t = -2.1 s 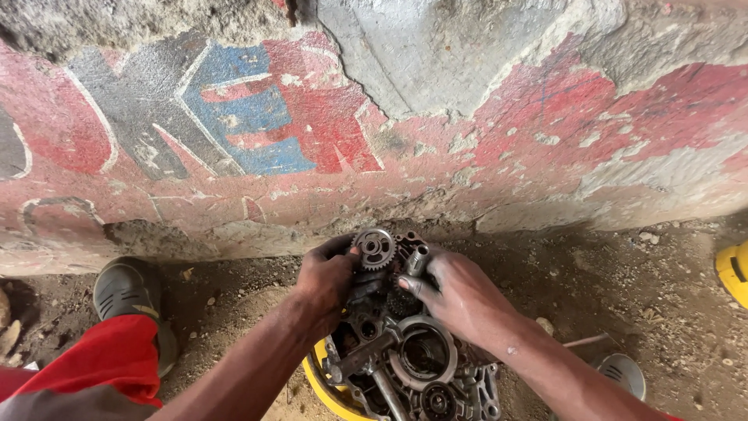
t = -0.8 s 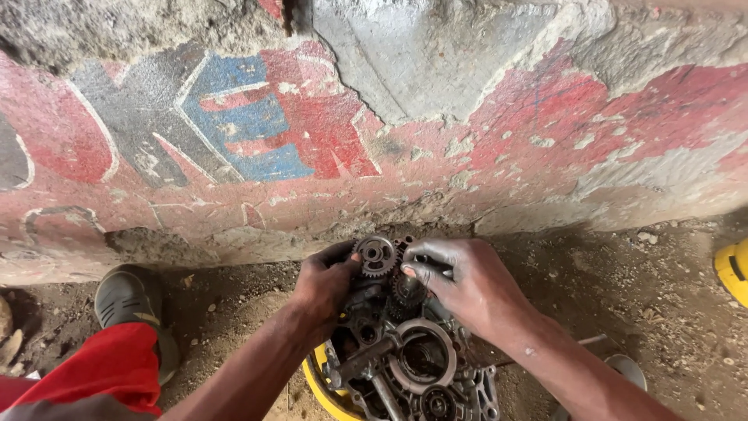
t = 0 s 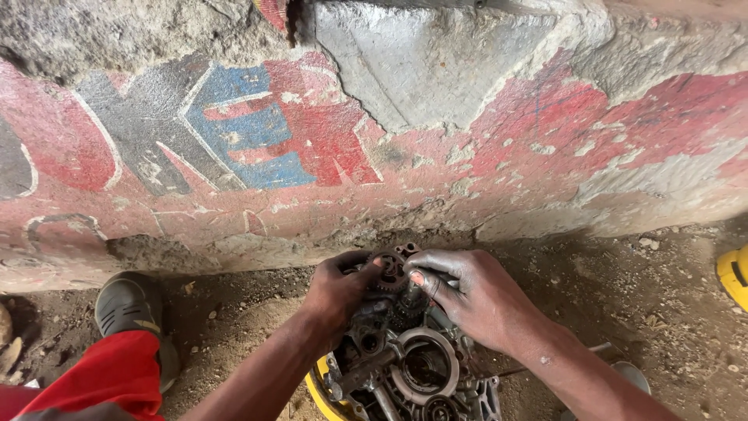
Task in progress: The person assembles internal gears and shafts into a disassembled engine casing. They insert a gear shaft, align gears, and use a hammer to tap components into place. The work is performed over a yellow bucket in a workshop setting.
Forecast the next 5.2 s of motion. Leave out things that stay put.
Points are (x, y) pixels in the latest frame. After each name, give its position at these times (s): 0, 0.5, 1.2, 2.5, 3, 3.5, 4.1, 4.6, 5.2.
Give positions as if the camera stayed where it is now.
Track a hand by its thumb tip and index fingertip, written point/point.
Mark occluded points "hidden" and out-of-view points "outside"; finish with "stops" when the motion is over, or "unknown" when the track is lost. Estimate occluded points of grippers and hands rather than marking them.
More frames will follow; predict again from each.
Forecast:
left hand: (379, 265)/(378, 254) (387, 269)/(385, 263) (391, 274)/(393, 268) (390, 276)/(397, 265) (392, 279)/(399, 267) (385, 277)/(395, 262) (379, 273)/(396, 257) stops
right hand: (417, 282)/(405, 260) (414, 275)/(402, 266) (421, 265)/(396, 261) (415, 282)/(405, 265) (406, 282)/(407, 264) (404, 277)/(408, 254) (402, 275)/(411, 265) (410, 283)/(407, 262) (412, 279)/(412, 264)

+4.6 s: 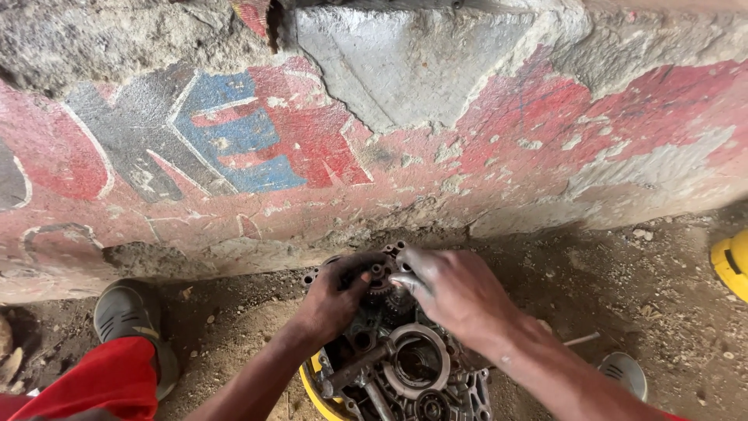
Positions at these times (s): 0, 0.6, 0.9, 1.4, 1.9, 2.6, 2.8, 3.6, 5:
metal hammer: (370, 387) (370, 387) (370, 387) (370, 387) (376, 380) (443, 235) (440, 237) (432, 242) (424, 219)
left hand: (370, 277)/(386, 260) (370, 278)/(389, 261) (373, 280)/(387, 262) (378, 287)/(386, 260) (369, 277)/(388, 259) (368, 286)/(388, 263) (369, 286)/(386, 262) (368, 285)/(382, 258) (378, 304)/(372, 262)
right hand: (404, 287)/(400, 266) (405, 283)/(405, 268) (409, 288)/(394, 270) (400, 294)/(414, 258) (377, 403)/(393, 378) (455, 279)/(431, 264) (462, 273)/(425, 246) (458, 276)/(424, 246) (442, 242)/(420, 221)

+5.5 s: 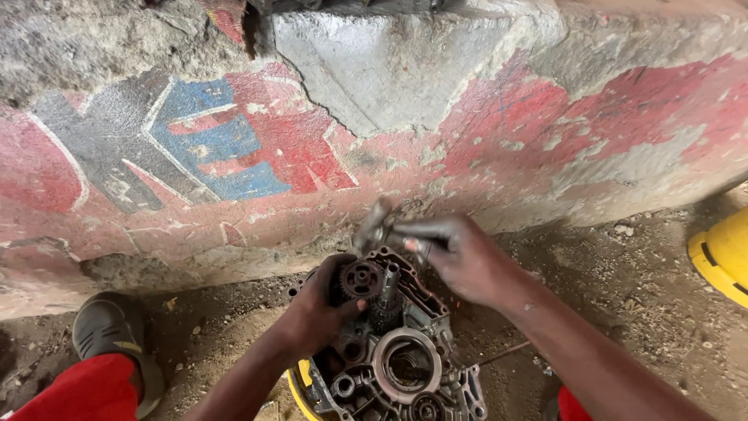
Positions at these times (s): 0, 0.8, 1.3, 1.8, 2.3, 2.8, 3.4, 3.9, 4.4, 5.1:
metal hammer: (403, 234) (409, 354) (373, 386) (389, 390) stops
left hand: (362, 307)/(357, 266) (356, 295)/(361, 259) (354, 288)/(370, 270) (356, 287)/(369, 271) (366, 290)/(371, 268) (369, 294)/(361, 255) (372, 294)/(358, 256) (369, 290)/(356, 254) (359, 292)/(358, 256) (360, 287)/(359, 257)
right hand: (416, 252)/(393, 233) (405, 371)/(382, 353) (387, 377)/(387, 366) (398, 290)/(384, 273) (388, 292)/(381, 270) (397, 289)/(367, 260) (394, 290)/(369, 262) (397, 286)/(380, 275) (379, 291)/(381, 278) (391, 294)/(396, 283)

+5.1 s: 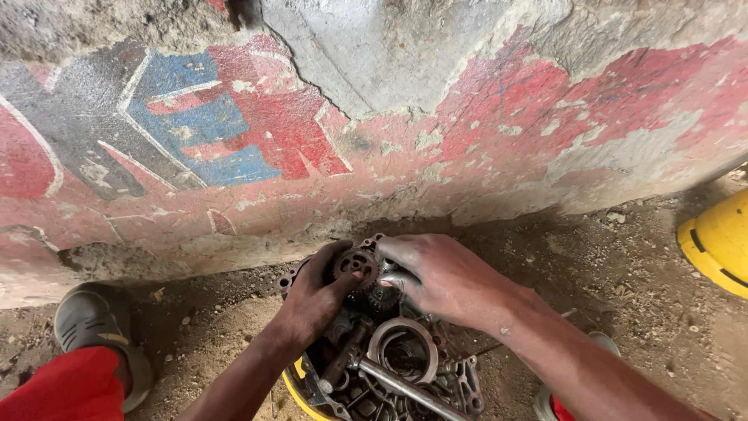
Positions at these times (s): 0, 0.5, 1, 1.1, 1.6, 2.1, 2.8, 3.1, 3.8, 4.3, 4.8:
left hand: (359, 277)/(356, 246) (364, 274)/(354, 244) (368, 276)/(352, 243) (368, 275)/(354, 244) (369, 275)/(354, 243) (365, 275)/(351, 244) (363, 277)/(353, 247) (360, 277)/(352, 248) (362, 278)/(352, 247) (361, 280)/(347, 243) (346, 289)/(337, 245)
right hand: (391, 284)/(395, 272) (387, 277)/(381, 260) (386, 276)/(383, 258) (389, 276)/(378, 256) (382, 274)/(384, 261) (390, 276)/(379, 257) (383, 285)/(376, 275) (376, 285)/(381, 261) (380, 280)/(390, 263) (394, 298)/(384, 253) (437, 349)/(449, 311)

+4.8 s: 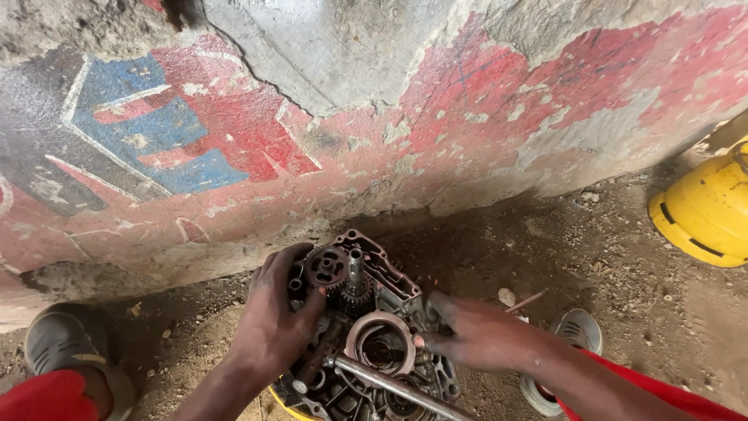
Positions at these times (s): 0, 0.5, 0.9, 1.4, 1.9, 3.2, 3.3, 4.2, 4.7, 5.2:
metal hammer: (369, 377) (365, 379) (354, 372) (373, 276) (307, 319) (255, 332) (262, 330) (271, 326) stops
left hand: (320, 291)/(310, 247) (307, 283)/(300, 285) (298, 281)/(296, 281) (268, 257)/(271, 280) (310, 265)/(327, 249) (283, 276)/(264, 295) (285, 279)/(269, 299) (285, 294)/(285, 283) (290, 294)/(289, 281) (293, 295)/(293, 276)
right hand: (417, 343)/(428, 304) (380, 380)/(365, 359) (351, 385)/(351, 368) (364, 283)/(357, 270) (313, 320)/(287, 279) (451, 392)/(442, 348) (449, 385)/(437, 343) (466, 363)/(462, 345) (454, 343)/(445, 329) (453, 345)/(437, 329)

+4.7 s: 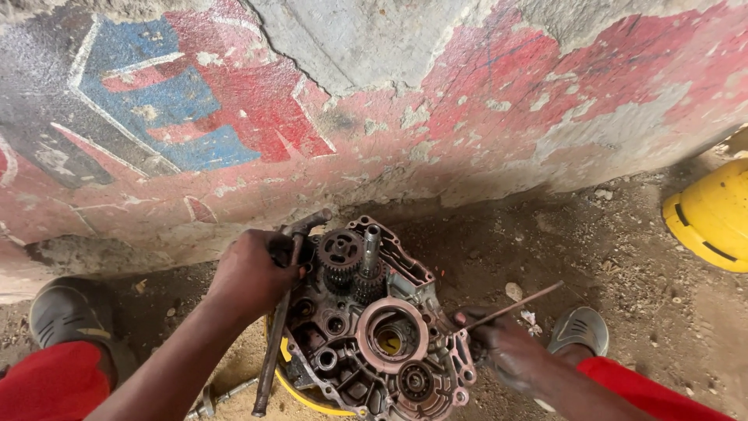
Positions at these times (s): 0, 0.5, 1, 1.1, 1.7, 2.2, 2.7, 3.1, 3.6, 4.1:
left hand: (301, 273)/(301, 261) (305, 274)/(305, 255) (300, 254)/(299, 265) (302, 260)/(298, 267) (306, 254)/(297, 270) (306, 247)/(300, 257) (309, 246)/(299, 252) (304, 247)/(289, 267) (384, 355)/(390, 366) (400, 361)/(398, 362)

